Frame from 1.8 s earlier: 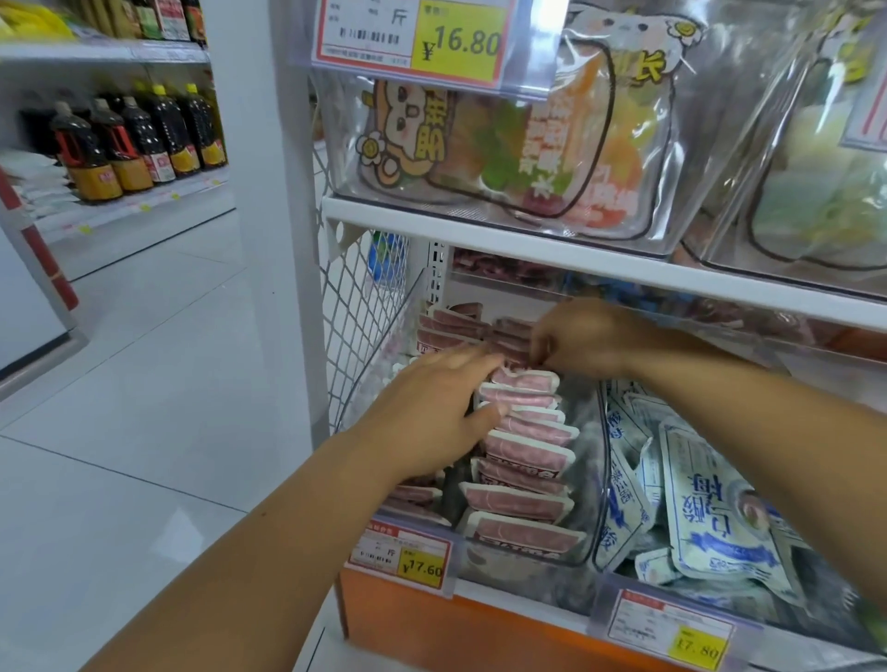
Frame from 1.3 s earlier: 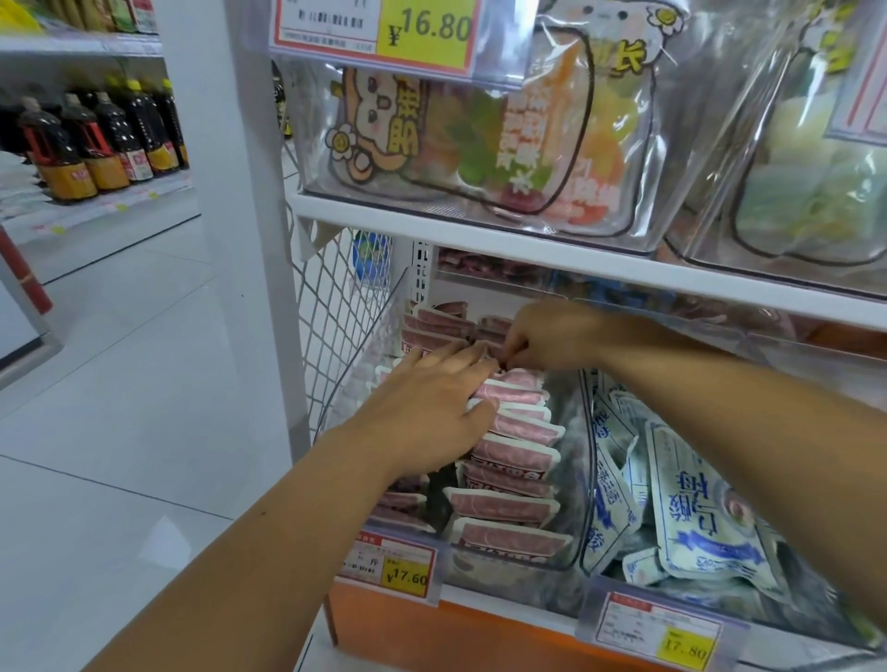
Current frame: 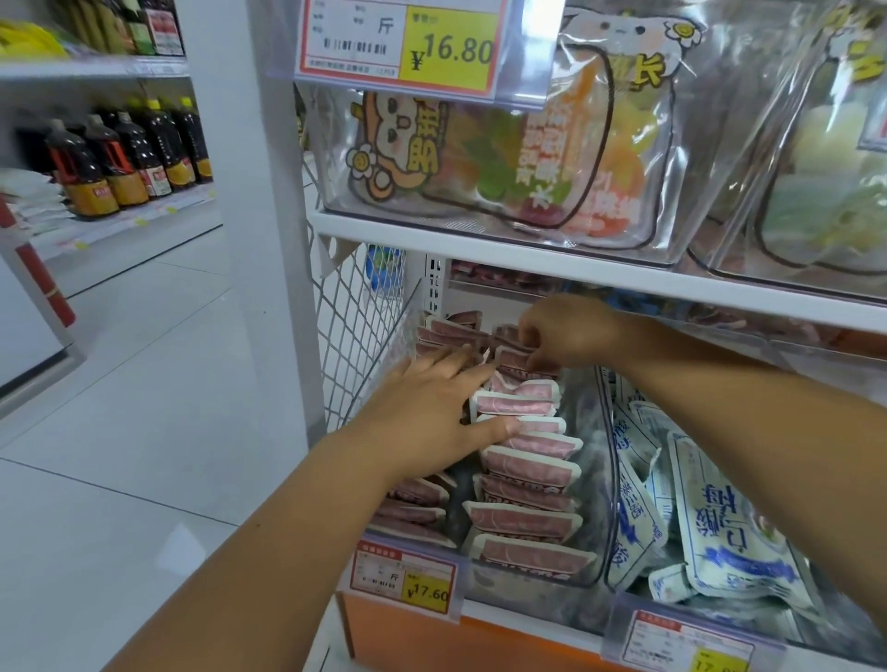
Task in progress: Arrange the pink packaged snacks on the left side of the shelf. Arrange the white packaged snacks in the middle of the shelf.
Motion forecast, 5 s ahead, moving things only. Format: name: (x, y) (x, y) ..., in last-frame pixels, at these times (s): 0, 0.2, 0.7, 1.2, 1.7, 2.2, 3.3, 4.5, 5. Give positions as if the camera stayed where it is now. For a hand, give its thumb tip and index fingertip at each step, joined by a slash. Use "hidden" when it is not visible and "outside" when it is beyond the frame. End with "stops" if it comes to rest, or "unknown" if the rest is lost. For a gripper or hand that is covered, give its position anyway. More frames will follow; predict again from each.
white and blue plum packet: (732, 527) (732, 527) (732, 527) (732, 527) (732, 527) (732, 527) (732, 527) (801, 519) (853, 538)
left hand: (516, 420)/(499, 356) (509, 414)/(490, 360) (479, 433)/(465, 374) (472, 431)/(465, 373) (454, 467)/(454, 399) (446, 474)/(455, 398) (448, 489)/(460, 422) (803, 520)/(760, 381) (852, 577)/(778, 445)
right hand: (526, 364)/(532, 354) (527, 366)/(541, 348) (484, 332)/(464, 327) (467, 325)/(472, 328) (457, 383)/(456, 372) (496, 383)/(498, 379) (508, 519)/(482, 433) (786, 566)/(787, 400) (867, 569)/(874, 531)

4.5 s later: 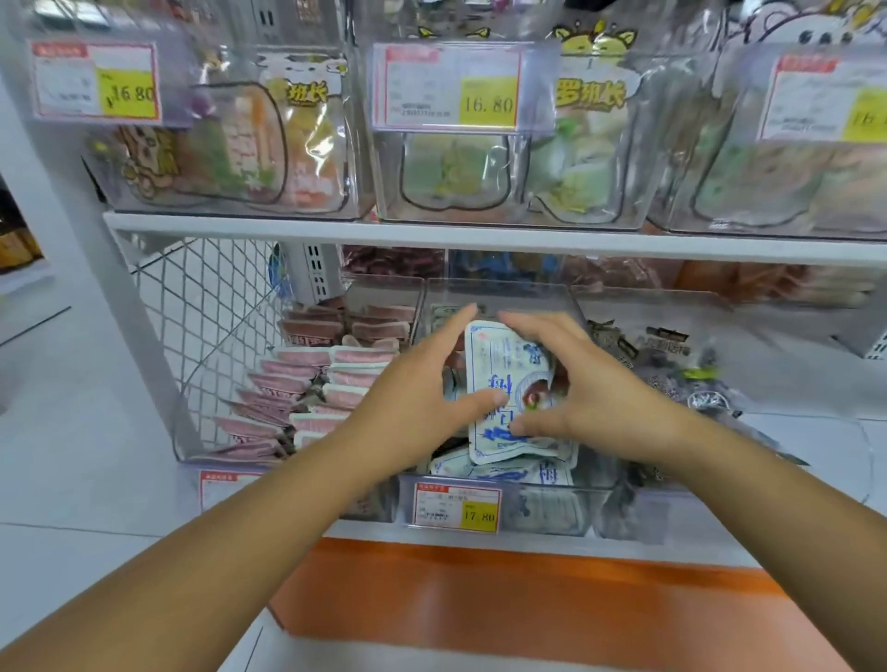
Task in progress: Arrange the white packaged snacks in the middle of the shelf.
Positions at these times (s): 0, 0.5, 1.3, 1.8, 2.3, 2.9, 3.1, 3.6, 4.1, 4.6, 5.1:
white and blue plum packet: (507, 391) (506, 396) (418, 397) (420, 411) (486, 445) (376, 404) (380, 408) (358, 403) (351, 419) (356, 418) (357, 402)
white and blue plum packet: hidden (480, 463) (473, 466) (514, 451) (541, 468) (463, 450) (465, 448) (469, 420) (454, 431) (455, 438) hidden
left hand: (509, 391)/(484, 302) (492, 407)/(472, 338) (422, 403)/(419, 368) (426, 413)/(425, 375) (483, 456)/(471, 405) (373, 399)/(376, 372) (376, 404)/(380, 374) (357, 395)/(366, 366) (353, 411)/(355, 383) (359, 411)/(359, 383) (361, 394)/(362, 366)
right hand: (505, 427)/(496, 311) (524, 408)/(529, 383) (492, 475)/(466, 458) (513, 411)/(535, 426) (544, 462)/(551, 463) (485, 443)/(427, 467) (489, 476)/(432, 445) (500, 436)/(455, 388) (515, 469)/(425, 423) (447, 467)/(422, 463) (466, 456)/(438, 469)

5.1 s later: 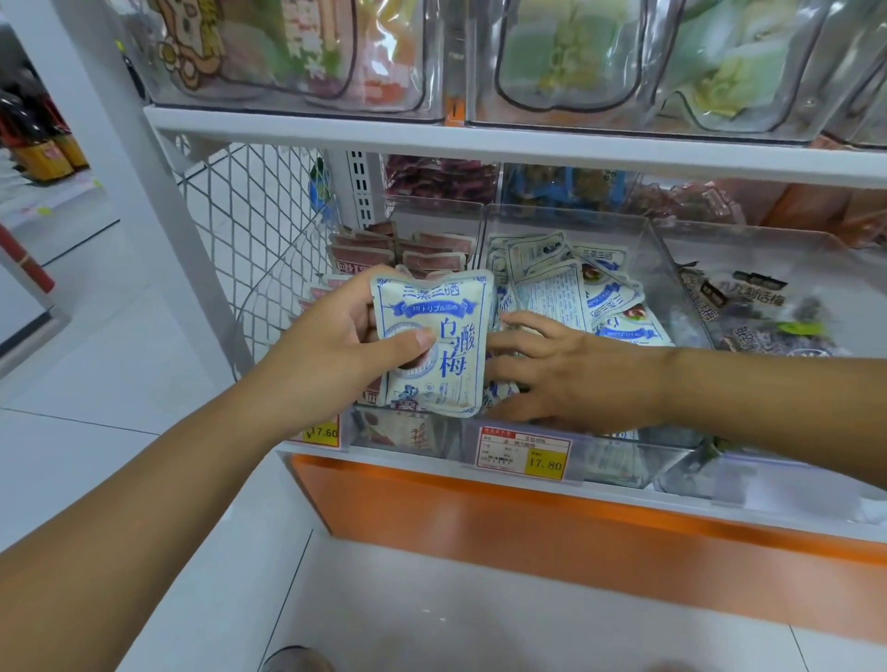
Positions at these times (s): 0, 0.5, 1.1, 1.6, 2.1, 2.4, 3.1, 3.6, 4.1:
white and blue plum packet: (431, 342) (554, 368) (534, 412) (517, 418) (517, 418) (515, 418) (504, 399) (519, 377) (539, 389)
white and blue plum packet: hidden hidden (553, 350) (544, 329) (552, 332) (618, 347) (551, 382) (512, 406) (525, 414)
left hand: (431, 332)/(433, 301) (545, 372)/(586, 339) (538, 405)/(549, 390) (533, 359)/(534, 319) (544, 356)/(547, 336) (501, 423)/(523, 379) (508, 361)/(503, 351) (508, 366)/(517, 359) (510, 410)/(527, 382)
right hand: (526, 400)/(496, 411) (562, 370)/(519, 344) (557, 362)/(559, 325) (596, 350)/(602, 302) (563, 361)/(547, 337) (622, 371)/(607, 330) (543, 411)/(557, 409) (523, 415)/(543, 426) (559, 395)/(526, 367)

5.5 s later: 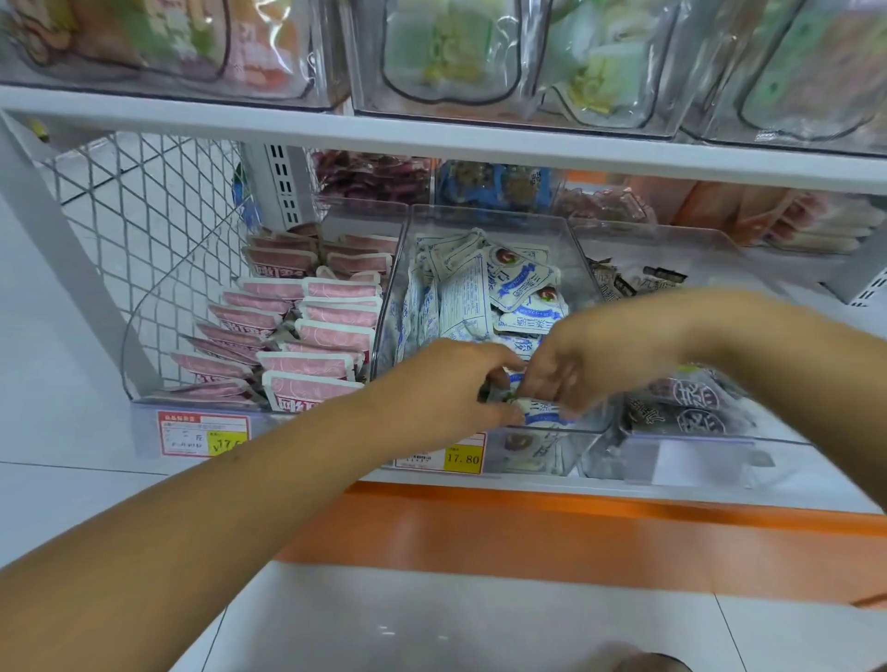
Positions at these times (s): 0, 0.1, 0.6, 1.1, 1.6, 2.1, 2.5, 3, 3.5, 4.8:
white and blue plum packet: (524, 381) (532, 377) (525, 392) (539, 381) (550, 409) (547, 405) (551, 407) (549, 398) stops
white and blue plum packet: hidden hidden hidden hidden (528, 387) (524, 385) (526, 391) (511, 383) (513, 368) (543, 347)
left hand: (527, 412)/(531, 356) (520, 403)/(533, 387) (508, 418)/(534, 409) (511, 422)/(528, 404) (513, 456)/(525, 410) (512, 451)/(509, 445) (506, 452)/(515, 425) (519, 460)/(508, 360) (535, 446)/(519, 418) (530, 460)/(526, 383)
right hand: (562, 410)/(531, 413) (565, 361)/(532, 374) (527, 377)/(465, 366) (533, 394)/(524, 356) (542, 355)/(525, 378) (543, 353)/(486, 381) (529, 384)/(505, 378) (540, 380)/(525, 389) (546, 327)/(516, 348) (541, 337)/(556, 337)

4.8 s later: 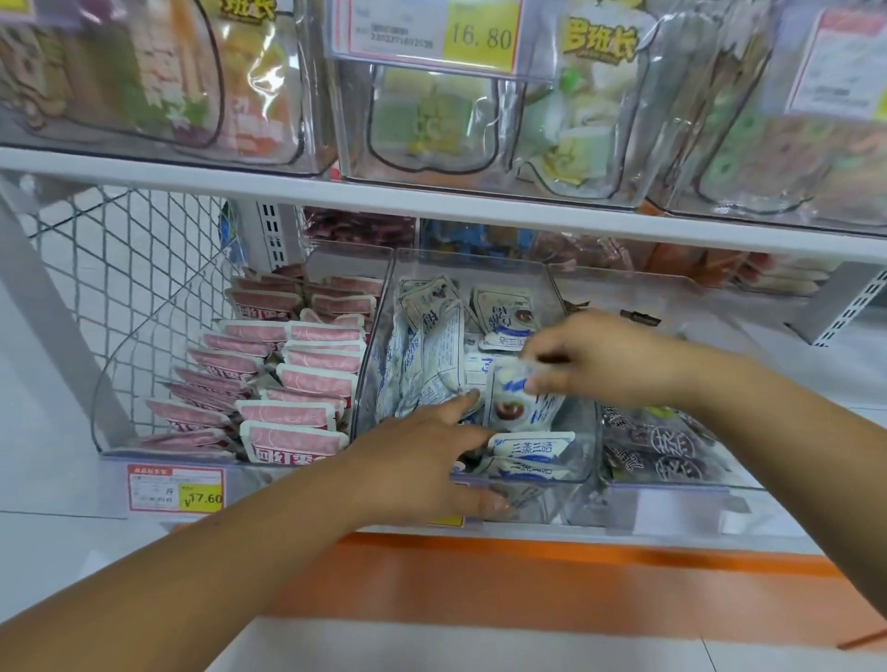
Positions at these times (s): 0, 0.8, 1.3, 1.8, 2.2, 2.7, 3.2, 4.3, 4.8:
white and blue plum packet: (531, 445) (524, 424) (529, 444) (524, 436) (524, 438) (526, 439) (524, 440) (522, 432) (522, 432)
white and blue plum packet: (524, 395) (508, 403) (531, 421) (541, 425) stops
white and blue plum packet: hidden hidden hidden (502, 385) (501, 388) (507, 393) (502, 383) (521, 396) (516, 396)
left hand: (512, 511)/(508, 429) (518, 422)/(509, 422) (524, 465)/(490, 407) (524, 454)/(537, 412) (534, 463)/(541, 439) (525, 469)/(534, 444) (526, 468)/(529, 443) (521, 473)/(526, 415) (517, 471)/(532, 403)
right hand: (522, 384)/(537, 385) (519, 399)/(492, 401) (521, 411)/(498, 415) (523, 380)/(490, 393) (520, 390)/(485, 390) (513, 377)/(523, 363) (483, 361)/(494, 347) (548, 373)/(510, 394) (493, 357)/(477, 354)

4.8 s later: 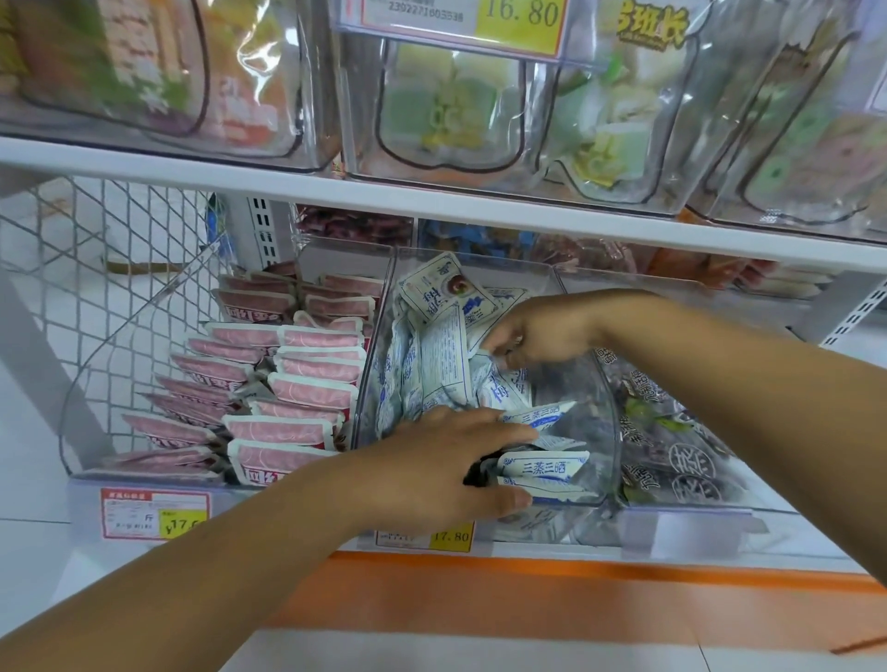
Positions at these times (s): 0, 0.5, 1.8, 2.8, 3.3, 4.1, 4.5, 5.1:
white and blue plum packet: (554, 490) (554, 490) (554, 490) (554, 490) (554, 490) (554, 490) (530, 471) (529, 465)
white and blue plum packet: (543, 466) (543, 466) (543, 466) (543, 466) (543, 466) (543, 466) (535, 435) hidden
white and blue plum packet: (502, 385) (502, 385) (521, 375) (521, 392) (529, 398) (529, 398) (529, 398) hidden
left hand: (531, 495)/(544, 418) (529, 495)/(533, 426) (523, 493)/(525, 421) (537, 479)/(501, 369) (537, 458)/(518, 379) (527, 462)/(512, 386) (522, 438)/(509, 384) (387, 485)/(405, 435)
right hand: (500, 365)/(482, 361) (481, 363)/(458, 337) (537, 363)/(501, 365) (498, 414)/(512, 363) (508, 405)/(514, 355) (517, 390)/(520, 372) (507, 380)/(517, 373) (522, 454)/(500, 418)

